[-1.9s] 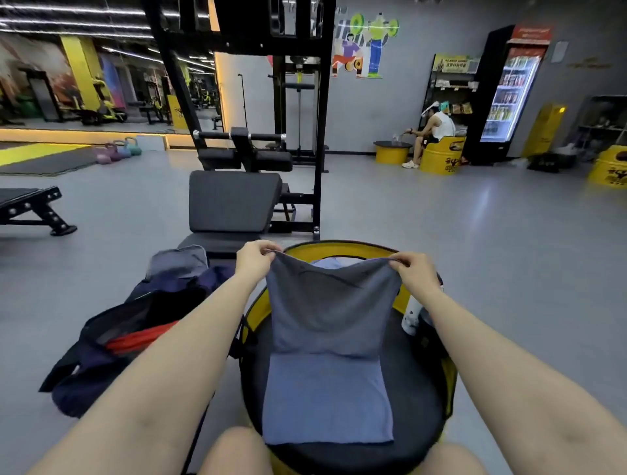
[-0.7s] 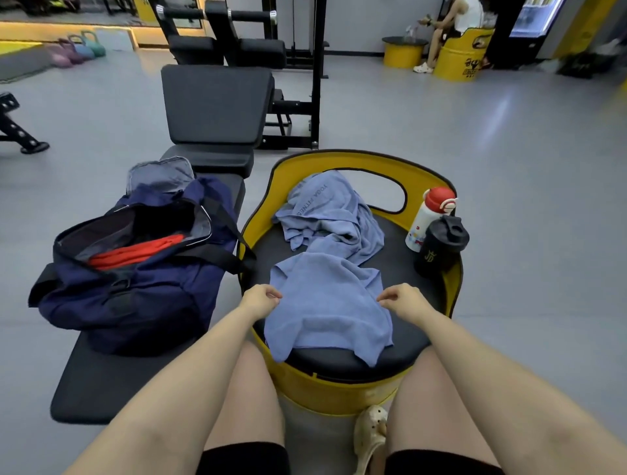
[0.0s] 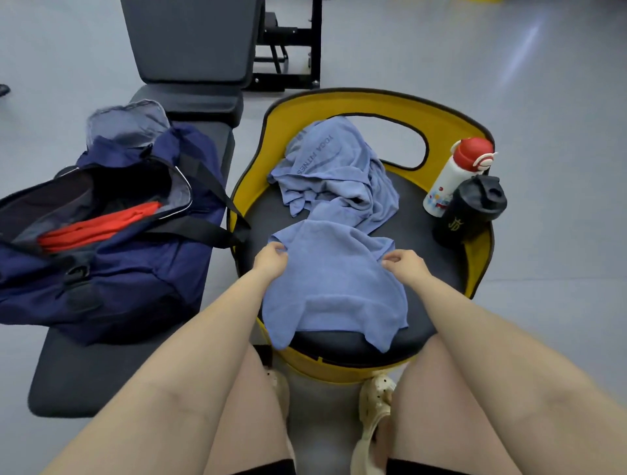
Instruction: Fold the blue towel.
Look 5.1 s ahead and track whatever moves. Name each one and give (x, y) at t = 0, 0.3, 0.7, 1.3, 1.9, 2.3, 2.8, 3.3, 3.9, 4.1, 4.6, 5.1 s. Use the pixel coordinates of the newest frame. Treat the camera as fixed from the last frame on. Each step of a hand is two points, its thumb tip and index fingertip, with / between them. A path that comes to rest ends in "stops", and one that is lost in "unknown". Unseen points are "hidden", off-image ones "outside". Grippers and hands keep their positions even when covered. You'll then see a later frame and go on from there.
blue towel: (335, 282) (334, 281) (335, 279) (339, 264) (364, 240) (376, 293) (379, 326) (387, 392) (357, 339) (354, 321) (348, 309) (347, 295)
left hand: (281, 253)/(285, 250) (287, 255)/(295, 250) (280, 233)/(289, 229) (266, 201)/(263, 185) (238, 160)/(238, 136) (239, 181)/(232, 151) (217, 240)/(224, 214) (229, 285)/(232, 276) (264, 272)/(268, 271) (269, 252)/(272, 246) (278, 245)/(281, 240) (273, 230)/(275, 225)
right hand: (386, 263)/(384, 264) (378, 255)/(378, 250) (380, 249)/(384, 242) (426, 211)/(427, 198) (517, 170)/(501, 160) (529, 211)/(531, 174) (565, 244)/(558, 239) (575, 296)/(587, 318) (456, 271)/(456, 278) (445, 252)/(439, 252) (421, 241)/(419, 239) (412, 222)/(411, 221)

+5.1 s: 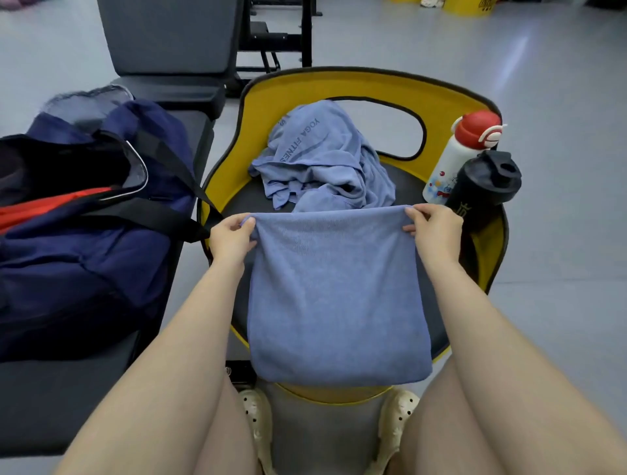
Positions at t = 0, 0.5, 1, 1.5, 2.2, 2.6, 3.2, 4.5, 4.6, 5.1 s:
blue towel: (337, 296) (338, 289) (338, 303) (342, 327) (338, 326) (340, 320) (337, 293) stops
left hand: (249, 220)/(251, 215) (252, 219)/(256, 213) (248, 245)/(258, 241) (252, 307)/(259, 306) (261, 339)/(266, 348) (254, 302)/(261, 286) (265, 298)/(254, 274) (276, 331)/(286, 327) (276, 328)/(286, 324) (326, 289)/(322, 261)
right hand: (411, 206)/(409, 206) (413, 210)/(407, 213) (431, 239)/(425, 240) (434, 290)/(433, 296) (419, 342)/(428, 345) (411, 296)/(406, 276) (403, 283)/(409, 257) (394, 322)/(387, 312) (393, 312)/(392, 316) (347, 283)/(343, 260)

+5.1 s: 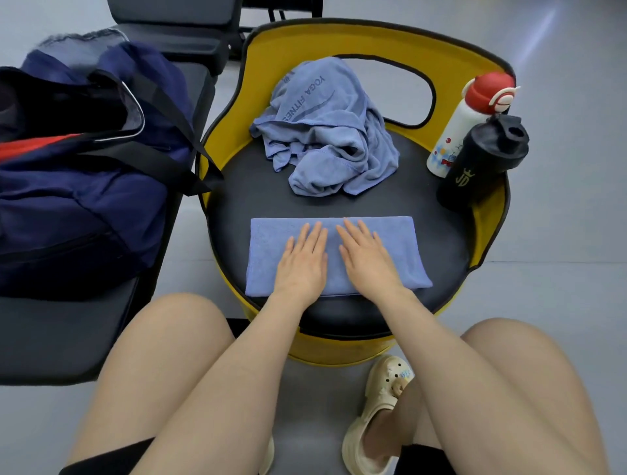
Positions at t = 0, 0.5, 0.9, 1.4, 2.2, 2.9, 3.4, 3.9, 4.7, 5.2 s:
blue towel: (335, 256) (332, 256) (333, 256) (323, 257) (314, 251) (345, 245) (343, 250) (339, 249) (270, 226) (259, 215)
left hand: (322, 249)/(320, 222) (290, 248)/(284, 224) (260, 248)/(247, 227) (255, 246)/(249, 253) (280, 235)/(290, 224) (332, 255)/(322, 225) (335, 256)/(326, 231) (327, 253)/(321, 226) (257, 231)/(252, 207) (245, 220)/(243, 193)
right hand: (343, 244)/(341, 222) (370, 248)/(381, 226) (366, 246)/(381, 221) (323, 255)/(334, 228) (299, 237)/(304, 244) (369, 240)/(371, 243) (361, 242)/(368, 223) (344, 250)/(350, 226) (275, 227)/(282, 203) (262, 215)/(270, 193)

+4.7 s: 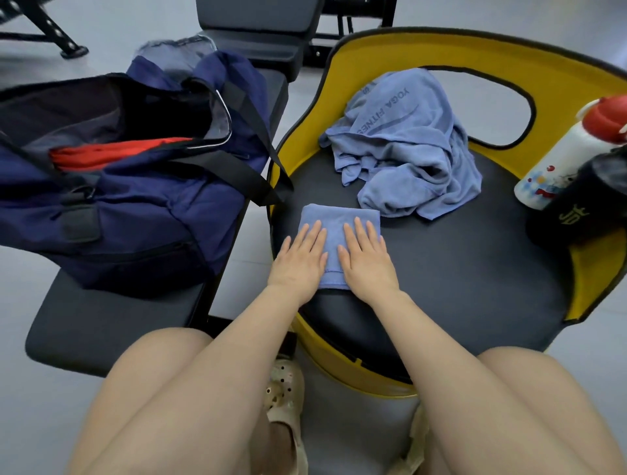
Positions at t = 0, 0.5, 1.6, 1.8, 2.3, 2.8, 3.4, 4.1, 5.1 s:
blue towel: (337, 245) (327, 232) (331, 238) stops
blue towel with lettering: (405, 147) (405, 147) (403, 148) (406, 148) (416, 156) (431, 148) (460, 164) (542, 285) (472, 292)
left hand: (323, 248)/(320, 222) (312, 235)/(312, 207) (392, 189)/(394, 177) (397, 177)/(384, 159) (432, 145)/(428, 132) (448, 121)/(457, 78) (483, 142)/(471, 128) (603, 238)/(584, 186) (469, 205)/(486, 179)
right hand: (342, 246)/(351, 221) (330, 232)/(338, 209) (420, 179)/(413, 179) (430, 157)/(425, 155) (447, 127)/(441, 145) (457, 139)/(458, 136) (525, 124)/(516, 129) outside (605, 168)/(586, 160)

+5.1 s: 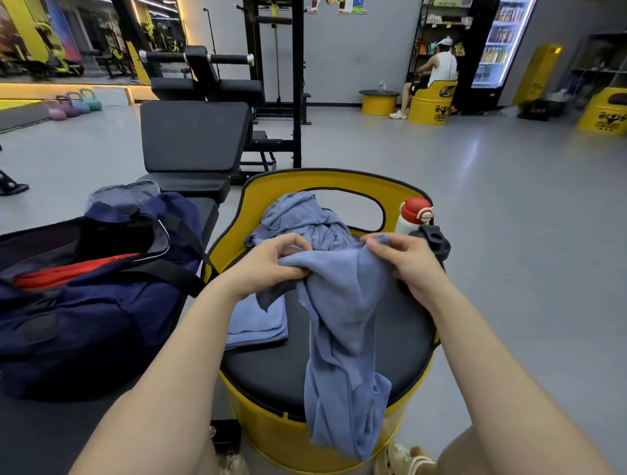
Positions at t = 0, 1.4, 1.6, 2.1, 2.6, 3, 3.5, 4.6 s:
blue towel with lettering: (343, 328) (339, 329) (339, 319) (334, 324) (335, 326) (332, 327) (330, 328) (331, 353)
left hand: (310, 270)/(314, 255) (273, 249)/(273, 248) (273, 240)/(274, 240) (274, 257)/(271, 245) (329, 326)/(333, 326) (329, 372)/(333, 366) (262, 368)/(274, 366) (257, 408)/(264, 402)
right hand: (367, 243)/(361, 240) (389, 259)/(391, 257) (386, 249)/(386, 249) (352, 268)/(361, 250) (351, 309)/(366, 315) (358, 359)/(370, 359) (378, 349)/(385, 360) (407, 368)/(401, 377)

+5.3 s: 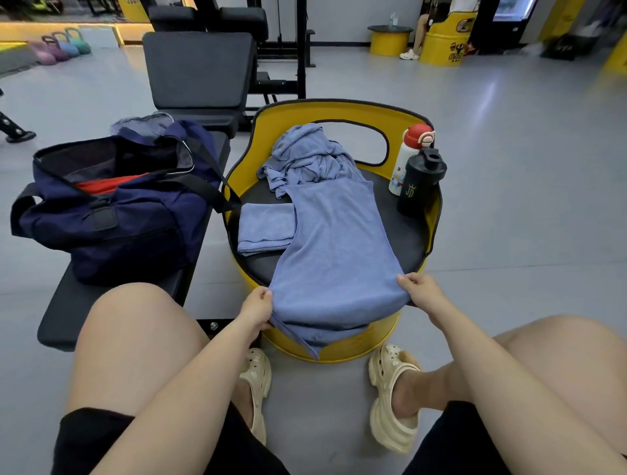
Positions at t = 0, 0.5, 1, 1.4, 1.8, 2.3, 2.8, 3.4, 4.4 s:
blue towel with lettering: (336, 260) (341, 274) (343, 260) (339, 237) (338, 236) (336, 233) (335, 232) (338, 233) (334, 229)
left hand: (267, 288)/(276, 296) (273, 331)/(276, 327) (272, 285)/(286, 282) (289, 244)/(288, 239) (285, 259)/(309, 262) (301, 254)/(306, 245) (295, 217)/(297, 216) (291, 187)/(295, 187) (288, 196)/(280, 191)
right hand: (394, 276)/(392, 286) (395, 307)/(391, 306) (397, 271)/(396, 269) (381, 242)/(382, 235) (382, 257)/(367, 246) (369, 263)/(370, 258) (387, 239)/(383, 241) (383, 184)/(377, 187) (367, 203)/(376, 194)

